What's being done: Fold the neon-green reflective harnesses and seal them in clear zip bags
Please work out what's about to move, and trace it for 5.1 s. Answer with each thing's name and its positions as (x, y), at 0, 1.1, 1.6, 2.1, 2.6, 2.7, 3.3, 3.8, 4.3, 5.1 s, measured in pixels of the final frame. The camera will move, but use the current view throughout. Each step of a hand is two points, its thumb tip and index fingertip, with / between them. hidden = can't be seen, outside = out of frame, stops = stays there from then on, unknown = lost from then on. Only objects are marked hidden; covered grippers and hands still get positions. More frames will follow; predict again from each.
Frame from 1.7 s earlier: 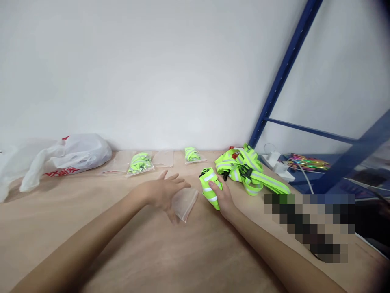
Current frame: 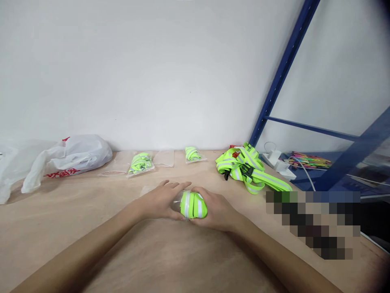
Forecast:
folded neon-green reflective harness: (193, 205) (198, 211) (200, 211) (194, 210) (191, 206) (191, 206) (190, 206) (188, 209) (184, 209) (177, 209)
clear zip bag: (165, 200) (167, 209) (166, 210) (171, 208) (170, 206) (170, 206) (170, 206) (166, 205) (170, 206) (172, 207)
left hand: (186, 221)/(193, 185) (199, 230)/(198, 195) (207, 235)/(204, 199) (191, 231)/(197, 194) (188, 232)/(194, 195) (188, 232)/(194, 196) (184, 233)/(195, 197) (196, 226)/(199, 189) (191, 234)/(195, 200) (190, 234)/(200, 198)
right hand: (193, 219)/(189, 192) (196, 201)/(195, 187) (202, 183)/(198, 182) (198, 196)/(193, 189) (199, 210)/(193, 194) (199, 208)/(193, 193) (199, 210)/(192, 196) (196, 207)/(189, 204) (192, 216)/(196, 218) (187, 218)/(190, 223)

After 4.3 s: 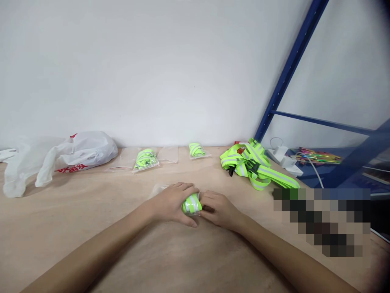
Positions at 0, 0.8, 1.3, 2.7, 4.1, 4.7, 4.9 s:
folded neon-green reflective harness: (190, 203) (182, 203) (177, 203) (169, 244) outside hidden hidden
clear zip bag: (175, 200) (177, 202) (180, 204) (170, 246) outside hidden hidden
left hand: (196, 227)/(200, 195) (196, 228)/(205, 194) (197, 234)/(208, 196) outside/(205, 277) outside unknown
right hand: (197, 211)/(201, 213) (192, 213)/(195, 217) (189, 222)/(193, 221) outside/(201, 255) outside unknown

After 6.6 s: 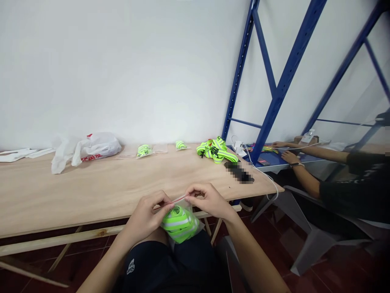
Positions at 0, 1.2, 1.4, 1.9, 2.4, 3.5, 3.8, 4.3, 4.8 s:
folded neon-green reflective harness: (180, 223) (176, 228) (177, 228) (177, 228) (178, 228) (175, 231) (175, 230) (174, 228) (175, 223)
clear zip bag: (180, 221) (177, 226) (179, 226) (177, 226) (179, 227) (176, 229) (176, 228) (174, 226) (176, 221)
left hand: (174, 203)/(171, 211) (175, 205)/(176, 211) (172, 204)/(172, 208) (174, 205)/(175, 211) (174, 206)/(176, 212) (174, 207)/(174, 215) (174, 207)/(175, 213) (172, 205)/(172, 212) (165, 200)/(163, 208)
right hand: (185, 198)/(185, 201) (178, 206)/(177, 210) (180, 203)/(179, 206) (178, 205)/(177, 208) (178, 207)/(175, 208) (180, 208)/(179, 211) (180, 208)/(176, 211) (179, 206)/(178, 209) (183, 201)/(182, 204)

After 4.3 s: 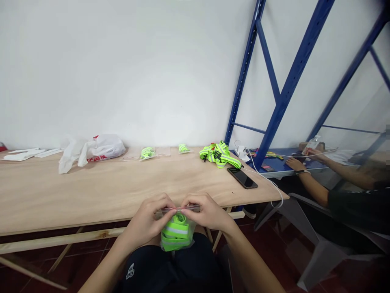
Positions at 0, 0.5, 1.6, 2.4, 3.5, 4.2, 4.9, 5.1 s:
folded neon-green reflective harness: (177, 231) (178, 227) (175, 239) (176, 238) (172, 243) (177, 240) (178, 242) (175, 236)
clear zip bag: (177, 230) (179, 225) (175, 236) (177, 234) (174, 240) (179, 235) (180, 237) (177, 232)
left hand: (176, 208)/(176, 215) (168, 203)/(166, 210) (174, 209)/(174, 216) (174, 207)/(175, 214) (178, 209)/(178, 215) (179, 207)/(183, 207) (184, 210)/(188, 215) (182, 206)/(186, 209)
right hand: (182, 210)/(181, 213) (186, 204)/(186, 208) (179, 211)/(179, 217) (184, 206)/(182, 211) (180, 208)/(179, 217) (182, 199)/(184, 208) (187, 204)/(189, 208) (182, 204)/(185, 201)

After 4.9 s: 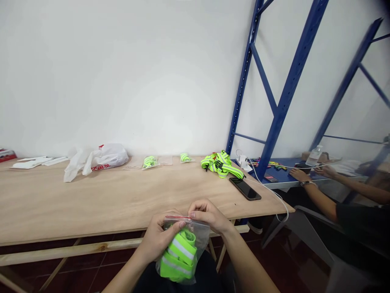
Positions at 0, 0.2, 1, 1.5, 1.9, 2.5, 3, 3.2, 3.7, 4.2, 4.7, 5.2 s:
folded neon-green reflective harness: (179, 256) (177, 249) (173, 245) (171, 245) (171, 245) (171, 244) (173, 245) (172, 246) (172, 247) (174, 237) (175, 240) (178, 232)
clear zip bag: (182, 251) (179, 245) (173, 242) (172, 242) (172, 242) (172, 241) (173, 242) (173, 242) (173, 244) (175, 236) (175, 238) (178, 231)
left hand: (186, 221)/(190, 227) (184, 217)/(188, 220) (182, 214)/(187, 216) (182, 215)/(187, 217) (183, 214)/(188, 217) (181, 215)/(186, 217) (181, 216)/(187, 217) (181, 215)/(187, 216) (180, 214)/(182, 217) stops
right hand: (189, 215)/(190, 219) (184, 215)/(186, 211) (186, 212)/(186, 214) (187, 214)/(185, 217) (186, 213)/(185, 218) (186, 215)/(182, 219) (186, 213)/(185, 217) (186, 212)/(184, 215) (185, 214)/(183, 215) (183, 214)/(182, 216) (185, 214)/(182, 218) (186, 209)/(185, 214)

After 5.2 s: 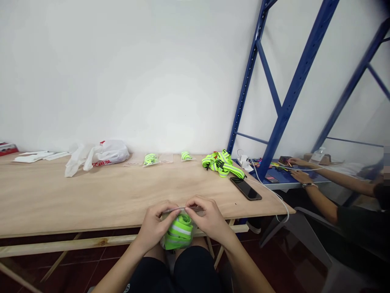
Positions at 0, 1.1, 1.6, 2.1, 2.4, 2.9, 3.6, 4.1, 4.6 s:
folded neon-green reflective harness: (179, 230) (177, 235) (177, 235) (169, 232) (171, 229) (175, 156) stops
clear zip bag: (179, 229) (178, 233) (177, 232) (170, 230) (172, 227) (175, 154) stops
left hand: (179, 210)/(181, 214) (177, 210)/(184, 213) (176, 210)/(177, 213) (169, 203)/(169, 208) (167, 201)/(164, 207) (144, 183)/(148, 184) (151, 190)/(154, 194) stops
right hand: (187, 208)/(185, 212) (187, 209)/(184, 215) (184, 210)/(186, 217) (188, 211)/(186, 221) (187, 207)/(193, 223) (183, 151)/(180, 153) (172, 171)/(170, 170) (185, 159)/(186, 158) (219, 157)/(220, 155)

